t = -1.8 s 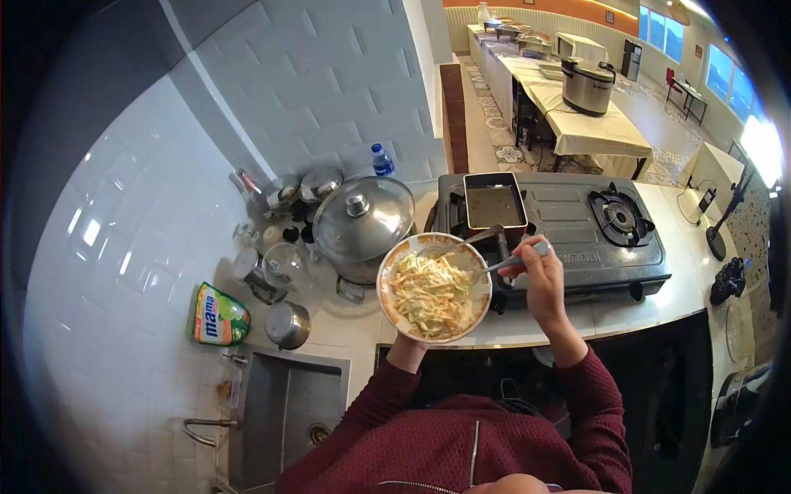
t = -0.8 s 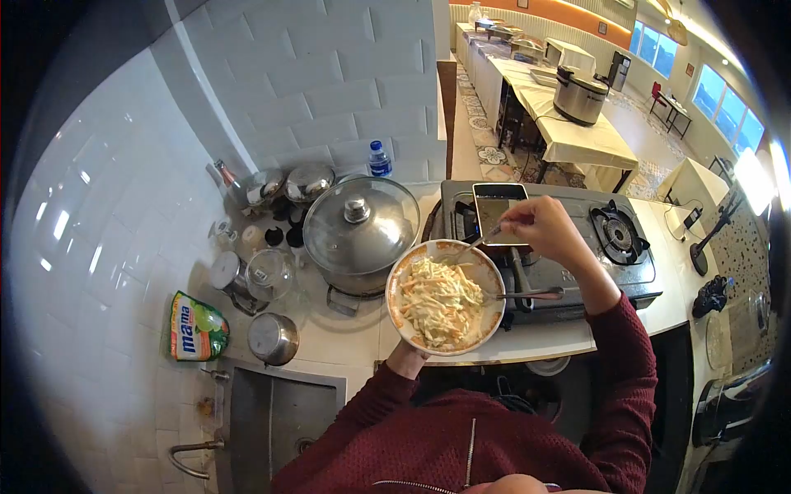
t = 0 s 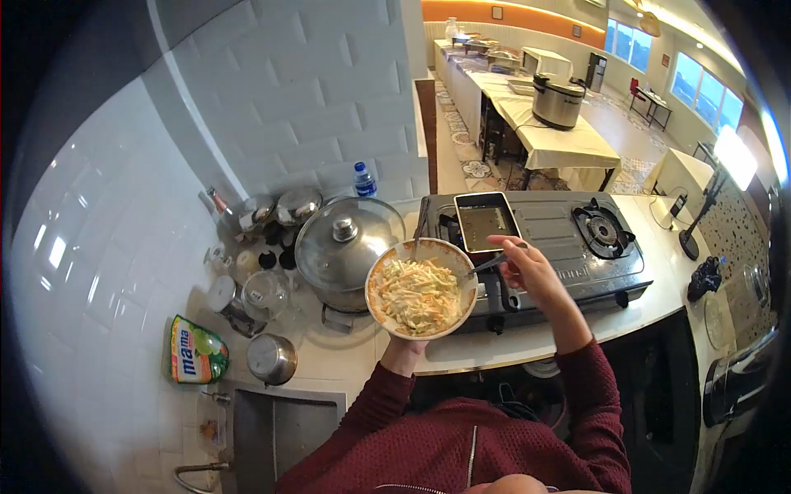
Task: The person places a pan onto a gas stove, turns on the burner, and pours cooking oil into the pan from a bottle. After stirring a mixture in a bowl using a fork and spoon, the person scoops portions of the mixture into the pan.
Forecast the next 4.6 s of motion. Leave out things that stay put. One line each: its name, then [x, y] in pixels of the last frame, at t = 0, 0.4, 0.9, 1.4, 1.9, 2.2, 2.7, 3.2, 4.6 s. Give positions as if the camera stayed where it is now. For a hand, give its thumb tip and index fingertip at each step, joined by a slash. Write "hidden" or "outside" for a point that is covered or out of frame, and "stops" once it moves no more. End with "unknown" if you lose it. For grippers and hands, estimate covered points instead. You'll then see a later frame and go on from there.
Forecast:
orange-rimmed bowl of vegetable batter: [421, 289] [427, 290] [427, 289] [428, 286] [426, 285] [424, 284] [424, 280] [425, 285] [422, 271]
metal fork: [487, 264] [498, 256] [491, 256] [489, 260] [485, 256] [489, 254] [466, 258] [476, 248] [489, 220]
metal spoon: [417, 242] [428, 230] [431, 224] [431, 224] [427, 225] [426, 224] [417, 221] [426, 223] [418, 215]
left hand: [386, 287]/[421, 268] [391, 284]/[427, 267] [392, 285]/[424, 269] [391, 284]/[424, 269] [385, 286]/[418, 268] [388, 285]/[420, 267] [392, 279]/[425, 262] [395, 282]/[423, 267] [389, 271]/[416, 253]
right hand: [510, 240]/[495, 245] [523, 233]/[507, 246] [522, 231]/[504, 244] [522, 234]/[505, 247] [519, 234]/[505, 244] [524, 231]/[508, 242] [484, 254]/[487, 250] [492, 220]/[482, 238] [535, 200]/[516, 208]

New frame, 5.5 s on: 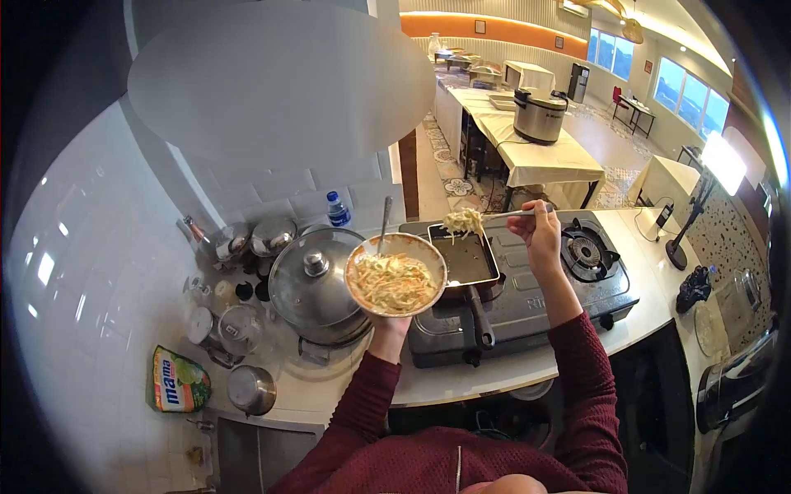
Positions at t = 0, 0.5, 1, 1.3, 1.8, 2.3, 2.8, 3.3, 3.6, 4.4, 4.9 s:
orange-rimmed bowl of vegetable batter: [397, 275] [360, 305] [342, 323] [343, 322] [345, 320] [347, 318] [400, 286] [417, 294] [419, 293] [419, 287] [414, 279]
metal fork: [502, 215] [483, 248] [491, 239] [497, 235] [498, 242] [498, 238] [484, 218] [484, 244] [480, 248] [476, 236] [478, 216]
metal spoon: [384, 226] [351, 246] [331, 265] [333, 263] [335, 260] [338, 257] [383, 227] [409, 233] [416, 232] [417, 228] [409, 225]
left hand: [359, 282]/[383, 259] [330, 308]/[358, 289] [314, 323]/[340, 301] unknown
right hand: [541, 201]/[525, 208] [495, 232]/[492, 239] [506, 232]/[502, 231] [504, 234]/[502, 232] [505, 241]/[502, 239] [512, 240]/[509, 236] [524, 192]/[510, 204] [502, 218]/[493, 234] [506, 217]/[494, 232] [508, 210]/[497, 218] [510, 190]/[500, 197]

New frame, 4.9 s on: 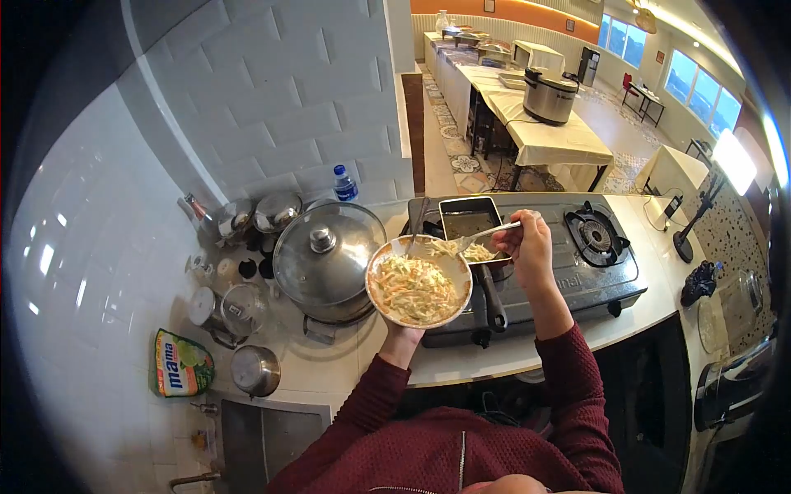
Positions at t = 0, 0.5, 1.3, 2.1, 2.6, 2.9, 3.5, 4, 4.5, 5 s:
orange-rimmed bowl of vegetable batter: [419, 282] [404, 291] [380, 305] [378, 308] [379, 307] [379, 306] [380, 304] [389, 309] [367, 317] [353, 335]
metal fork: [489, 232] [500, 227] [487, 226] [487, 238] [500, 241] [511, 237] [507, 236] [414, 308] [405, 329] [389, 348]
metal spoon: [418, 226] [402, 235] [378, 251] [376, 251] [377, 249] [378, 249] [380, 247] [378, 249] [356, 253] [345, 275]
right hand: [524, 210]/[514, 216] [525, 207]/[517, 216] [506, 224]/[498, 221] [497, 238]/[498, 234] [508, 238]/[508, 236] [525, 233]/[525, 232] [547, 242]/[537, 240] [457, 308]/[454, 304] [504, 301]/[506, 295] [491, 305]/[480, 310]

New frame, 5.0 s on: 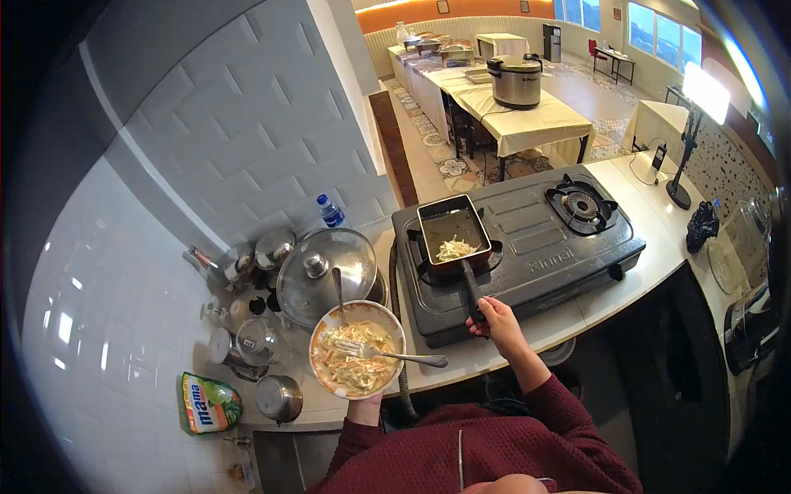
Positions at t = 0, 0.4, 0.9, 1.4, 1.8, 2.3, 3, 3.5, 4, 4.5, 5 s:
orange-rimmed bowl of vegetable batter: [357, 350] [357, 350] [360, 348] [384, 326] [391, 336] [391, 339] [387, 339] [394, 336] [397, 334] [389, 333] [380, 332]
metal fork: [392, 356] [392, 356] [395, 354] [415, 324] [404, 322] [420, 311] [415, 310] [429, 302] [399, 374] [402, 379] [431, 318]
metal spoon: [340, 296] [341, 296] [344, 293] [365, 267] [373, 277] [377, 276] [371, 278] [381, 280] [385, 278] [365, 277] [344, 276]
left hand: [330, 352]/[355, 326] [335, 353]/[358, 328] [332, 349]/[359, 325] [356, 332]/[382, 306] [361, 338]/[389, 314] [360, 338]/[390, 314] [355, 338]/[386, 312] [364, 337]/[391, 315] [368, 335]/[394, 316] unknown
right hand: [481, 299]/[472, 306] [478, 301]/[468, 304] [494, 302]/[496, 295] [463, 330]/[455, 312] [457, 299]/[442, 293] [440, 289]/[440, 295] [413, 271]/[422, 287] [459, 256]/[451, 277] [420, 399]/[420, 396] [424, 412]/[430, 398] [456, 276]/[452, 295]

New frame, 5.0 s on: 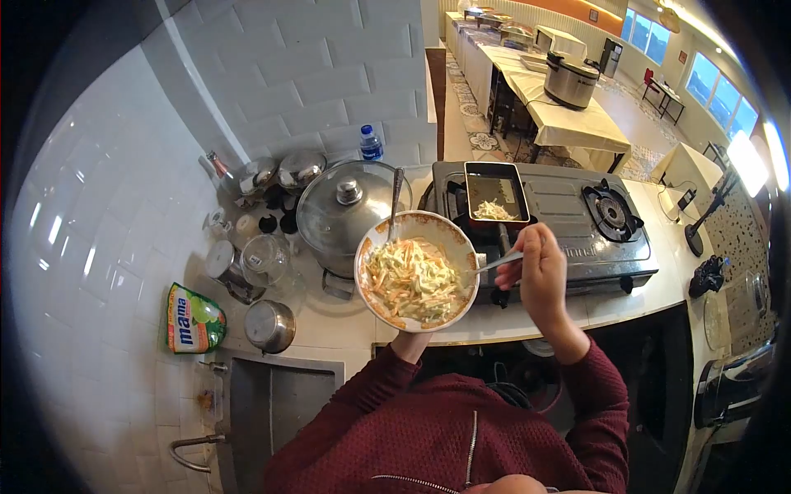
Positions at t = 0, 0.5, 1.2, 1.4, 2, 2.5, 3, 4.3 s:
orange-rimmed bowl of vegetable batter: [417, 272] [420, 262] [431, 243] [429, 230] [435, 179] [429, 179] [431, 178] [435, 185]
metal fork: [494, 264] [488, 256] [495, 228] [500, 214] [506, 155] [522, 164] [508, 161] [523, 145]
metal spoon: [394, 205] [405, 199] [424, 186] [422, 174] [425, 133] [421, 136] [423, 134] [429, 138]
left hand: [398, 268]/[429, 246] [391, 271]/[416, 251] [401, 249]/[425, 231] [400, 234]/[423, 217] [400, 183]/[420, 165] [396, 183]/[419, 165] [400, 181]/[422, 165] [402, 186]/[425, 169]
right hand: [530, 229]/[519, 247] [533, 234]/[517, 244] [545, 210]/[531, 219] [547, 197]/[531, 206] [554, 149]/[542, 154] [551, 151]/[541, 158] [512, 150]/[515, 152] [564, 128]/[553, 139]

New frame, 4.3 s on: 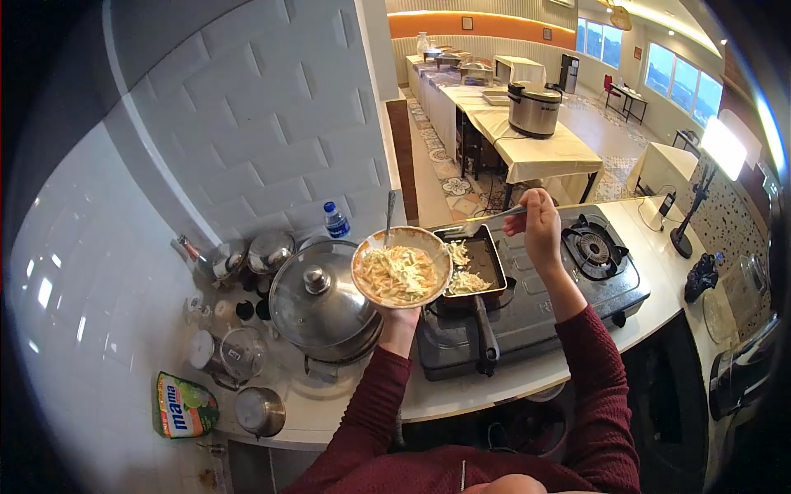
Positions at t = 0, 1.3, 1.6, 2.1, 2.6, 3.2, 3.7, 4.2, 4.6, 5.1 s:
orange-rimmed bowl of vegetable batter: [402, 268] [412, 270] [416, 273] [414, 274] [411, 274] [400, 260] [402, 253] [359, 295] [324, 350] [295, 378]
metal fork: [488, 217] [466, 246] [466, 256] [479, 249] [475, 246] [473, 208] [493, 202] [496, 231] [486, 235] [485, 238]
metal spoon: [389, 219] [399, 215] [409, 218] [407, 220] [402, 219] [390, 208] [390, 209] [345, 238] [309, 290] [276, 323]
left hand: [367, 275]/[390, 252] [374, 277]/[401, 251] [378, 277]/[407, 254] [379, 277]/[406, 256] [378, 279]/[403, 257] [368, 268]/[391, 247] [368, 264]/[389, 241] [331, 303]/[353, 278] [300, 350]/[322, 326] [274, 383]/[292, 360]
right hand: [531, 191]/[520, 204] [486, 214]/[479, 231] [498, 226]/[487, 239] [522, 222]/[511, 232] [513, 216]/[503, 229] [518, 182]/[506, 192] [535, 185]/[524, 192] [524, 208]/[516, 218] [491, 214]/[495, 213] [489, 229]/[490, 224]

